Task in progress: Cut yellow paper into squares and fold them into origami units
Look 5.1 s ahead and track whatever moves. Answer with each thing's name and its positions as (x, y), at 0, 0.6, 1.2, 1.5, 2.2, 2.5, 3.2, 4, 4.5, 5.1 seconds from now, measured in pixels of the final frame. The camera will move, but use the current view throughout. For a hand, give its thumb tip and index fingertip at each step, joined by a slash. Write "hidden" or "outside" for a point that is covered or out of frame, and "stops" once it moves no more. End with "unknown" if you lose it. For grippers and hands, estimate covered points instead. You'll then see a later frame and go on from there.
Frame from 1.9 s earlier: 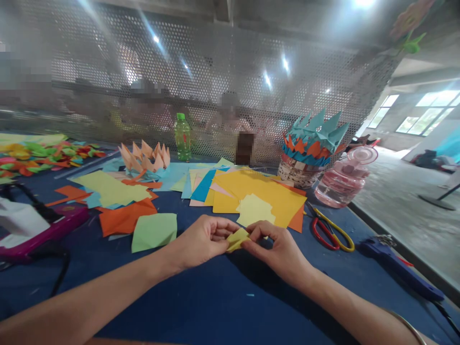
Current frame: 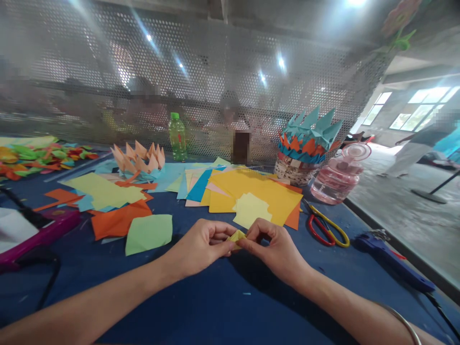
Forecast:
left hand: (244, 245)/(244, 242) (241, 241)/(243, 240) (242, 243)/(231, 256) (236, 240)/(231, 254) (235, 236)/(228, 248) (239, 240)/(233, 247) (239, 239)/(239, 236) (239, 239)/(238, 236) (238, 244)/(239, 239) (241, 242)/(239, 242)
right hand: (240, 239)/(252, 248) (238, 241)/(246, 247) (243, 238)/(250, 245) (243, 237)/(249, 243) (245, 235)/(246, 240) (245, 235)/(245, 226) (246, 235)/(242, 225) (248, 236)/(237, 228) (246, 239)/(239, 235) (241, 238)/(240, 240)

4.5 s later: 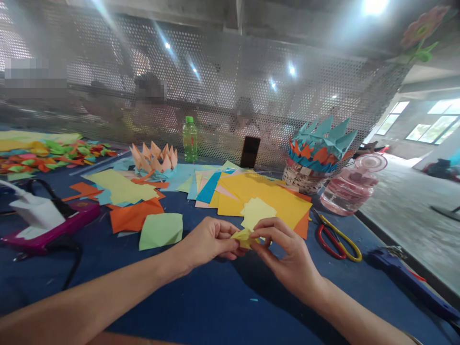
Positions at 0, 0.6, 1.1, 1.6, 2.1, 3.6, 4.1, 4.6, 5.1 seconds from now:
left hand: (248, 247)/(248, 242) (251, 246)/(248, 246) (247, 248)/(246, 245) (249, 249)/(250, 248) (249, 252)/(248, 250) (253, 241)/(247, 248) (254, 242)/(249, 251) (255, 253)/(249, 257) (253, 254)/(249, 256)
right hand: (256, 243)/(249, 239) (250, 242)/(249, 244) (254, 245)/(243, 240) (254, 246)/(242, 240) (251, 249)/(240, 242) (253, 243)/(252, 246) (249, 245)/(254, 257) (249, 245)/(260, 257) (252, 247)/(261, 259)

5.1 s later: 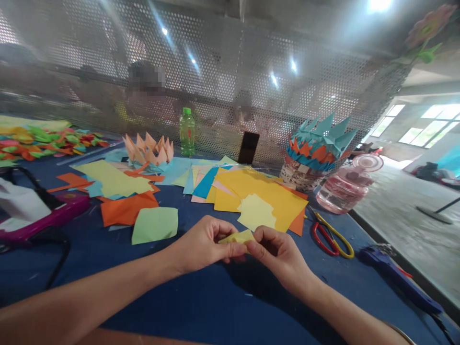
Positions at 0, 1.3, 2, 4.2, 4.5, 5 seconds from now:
small yellow origami paper: (239, 238) (242, 237) (242, 231) (224, 194) stops
small yellow origami paper: hidden hidden hidden (236, 237) (234, 219) (241, 221)
left hand: (250, 250)/(245, 252) (246, 241)/(233, 246) (236, 231)/(228, 240) unknown
right hand: (248, 243)/(257, 255) (246, 241)/(252, 252) (250, 232)/(251, 240) (243, 222)/(244, 221) (258, 222)/(257, 204) (251, 222)/(259, 232)

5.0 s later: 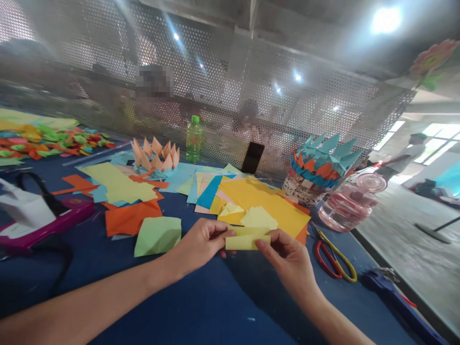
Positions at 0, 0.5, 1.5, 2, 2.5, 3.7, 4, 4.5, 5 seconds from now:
small yellow origami paper: (247, 239) (246, 244) (245, 246) (247, 247) (249, 249) (239, 231) (240, 230) (250, 242) (247, 244)
left hand: (243, 234)/(241, 246) (243, 247)/(244, 240) (242, 245)/(242, 238) (241, 247)/(244, 241) (243, 249)/(246, 239) (234, 237)/(227, 243) (237, 239)/(230, 243) (240, 249)/(231, 254) (235, 250)/(222, 253)
right hand: (258, 240)/(264, 250) (257, 242)/(265, 243) (259, 239)/(262, 258) (244, 255)/(243, 253) (245, 254)/(246, 266) (255, 241)/(261, 256) (258, 239)/(255, 245) (248, 252)/(252, 264) (248, 253)/(254, 266)

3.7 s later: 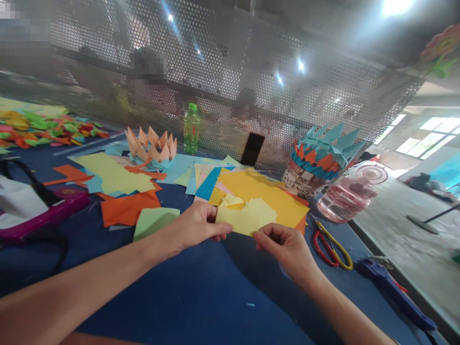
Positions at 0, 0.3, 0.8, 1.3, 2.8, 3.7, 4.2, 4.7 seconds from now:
small yellow origami paper: (238, 221) (239, 221) (249, 232) (246, 234) (244, 244) (247, 243) (243, 249) (242, 248)
left hand: (233, 228)/(226, 233) (236, 229)/(229, 233) (240, 239)/(230, 244) (234, 240)/(221, 243) (234, 232)/(230, 235) (240, 236)/(238, 237) (235, 243)/(243, 228) (233, 247)/(244, 234)
right hand: (254, 231)/(260, 246) (257, 229)/(255, 235) (247, 242)/(251, 253) (247, 243)/(253, 255) (252, 238)/(248, 232) (256, 236)/(254, 245) (255, 239)/(251, 249) (254, 241)/(248, 249)

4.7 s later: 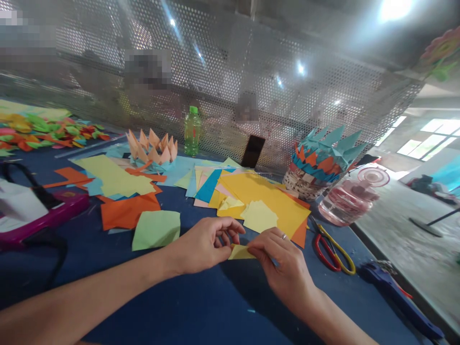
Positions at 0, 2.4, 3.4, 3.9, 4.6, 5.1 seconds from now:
small yellow origami paper: (242, 252) (239, 238) (241, 240) (243, 240) (243, 242) (239, 244)
right hand: (254, 245)/(249, 253) (241, 251)/(247, 255) (238, 257)/(245, 243) (268, 246)/(254, 229) (255, 245)/(251, 252) (250, 259)/(246, 266)

